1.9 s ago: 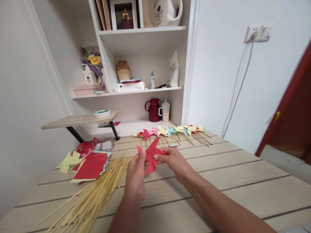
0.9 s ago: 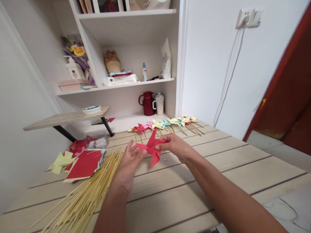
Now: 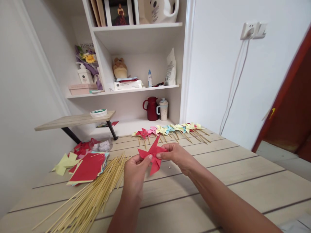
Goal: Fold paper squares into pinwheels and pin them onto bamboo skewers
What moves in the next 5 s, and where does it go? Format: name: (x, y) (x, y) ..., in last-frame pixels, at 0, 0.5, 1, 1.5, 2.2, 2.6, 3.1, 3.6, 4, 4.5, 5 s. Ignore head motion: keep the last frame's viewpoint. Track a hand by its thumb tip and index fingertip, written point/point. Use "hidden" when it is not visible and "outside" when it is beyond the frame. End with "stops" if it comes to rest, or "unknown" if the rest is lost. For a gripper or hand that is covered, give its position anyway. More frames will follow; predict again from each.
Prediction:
red paper pinwheel: (153, 155) (155, 156) (155, 161) (156, 161) (150, 155) (144, 156) (145, 155) (145, 155) (146, 154) stops
left hand: (153, 155)/(152, 154) (155, 159)/(147, 148) unknown
right hand: (156, 156)/(159, 157) (161, 158)/(161, 160) (161, 162)/(161, 165) (162, 163)/(162, 165) (160, 149)/(157, 148) (168, 135)/(166, 136) (177, 163)/(176, 165) (170, 165)/(169, 165) (172, 172)/(173, 173) (174, 178)/(175, 174) (174, 171)/(171, 172)

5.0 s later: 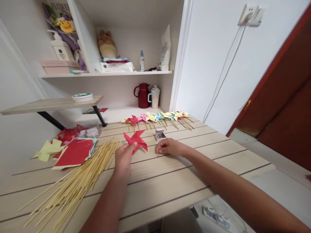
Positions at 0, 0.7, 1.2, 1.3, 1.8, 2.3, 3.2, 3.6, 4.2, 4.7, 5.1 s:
right hand: (159, 153)/(157, 154) (163, 157)/(161, 159) (159, 155)/(157, 158) (158, 154)/(156, 158) (155, 155)/(154, 156) (156, 158)/(154, 157) stops

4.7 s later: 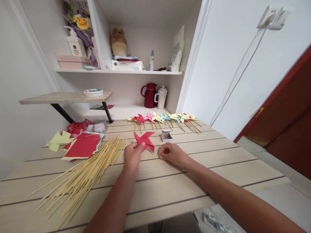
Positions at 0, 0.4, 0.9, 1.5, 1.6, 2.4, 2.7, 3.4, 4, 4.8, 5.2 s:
red paper pinwheel: (144, 140) (144, 141) (142, 139) (144, 135) (146, 134) (150, 137) (148, 136) (132, 136) stops
small metal pin: hidden hidden (159, 145) (156, 144) (156, 143) (152, 142) hidden hidden hidden (150, 160) (152, 153)
left hand: (146, 143)/(146, 144) (146, 143)/(146, 144) (144, 141)/(144, 142) (143, 138)/(144, 137) (144, 138)/(146, 137) (149, 140)/(152, 138) (149, 139)/(150, 137) (134, 138)/(132, 139) (135, 138)/(134, 141) stops
right hand: (161, 159)/(160, 157) (161, 158)/(160, 159) (159, 145)/(160, 146) (150, 140)/(151, 142) (150, 141)/(152, 143) (153, 140)/(155, 143) (154, 139)/(155, 143) (154, 158)/(151, 160) (150, 161)/(149, 160) stops

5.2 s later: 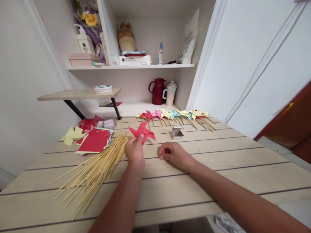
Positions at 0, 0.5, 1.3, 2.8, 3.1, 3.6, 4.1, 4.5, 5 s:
red paper pinwheel: (142, 133) (149, 132) (162, 135) (160, 132) (160, 132) (162, 134) (163, 133) (164, 132) (167, 133)
small metal pin: (162, 150) (166, 140) (165, 138) hidden hidden hidden (165, 136) hidden hidden
left hand: (144, 134)/(144, 137) (151, 134)/(151, 135) (161, 136)/(164, 135) (163, 136)/(163, 134) (163, 136)/(162, 133) (161, 135)/(161, 134) (162, 135)/(160, 132) (161, 135)/(159, 131) (161, 135)/(161, 133)
right hand: (161, 157)/(161, 158) (165, 140)/(166, 141) (167, 138)/(168, 142) (167, 137)/(167, 140) (167, 137)/(168, 139) (167, 137)/(168, 141) (167, 135)/(168, 137) (167, 134)/(173, 124) (167, 133)/(165, 128)

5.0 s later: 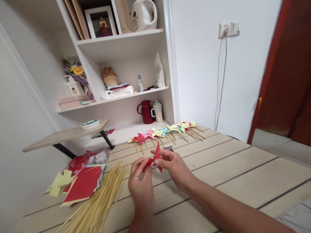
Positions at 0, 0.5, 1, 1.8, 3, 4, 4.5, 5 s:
red paper pinwheel: (155, 160) (153, 163) (156, 169) (159, 169) (162, 172) stops
left hand: (150, 163)/(150, 161) (150, 166)/(152, 163) (146, 169)/(156, 168) (151, 170)/(155, 166) stops
right hand: (153, 161)/(152, 154) (155, 161)/(158, 164) (157, 164)/(155, 164) (159, 163)/(159, 165) (161, 164)/(160, 169) (160, 165)/(158, 167) stops

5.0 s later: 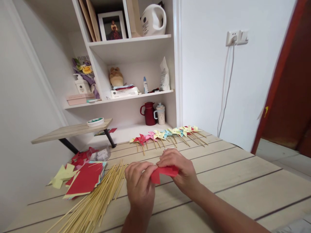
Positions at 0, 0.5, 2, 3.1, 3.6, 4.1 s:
red paper pinwheel: (162, 172) (163, 173) (152, 160) (165, 167) stops
left hand: (151, 170)/(157, 168) (151, 171)/(157, 169) (152, 162)/(152, 161) (158, 169)/(160, 166) (154, 167)/(157, 165) (152, 167)/(158, 167)
right hand: (163, 166)/(159, 168) (162, 172)/(160, 169) (158, 163)/(159, 149) (162, 163)/(162, 165) stops

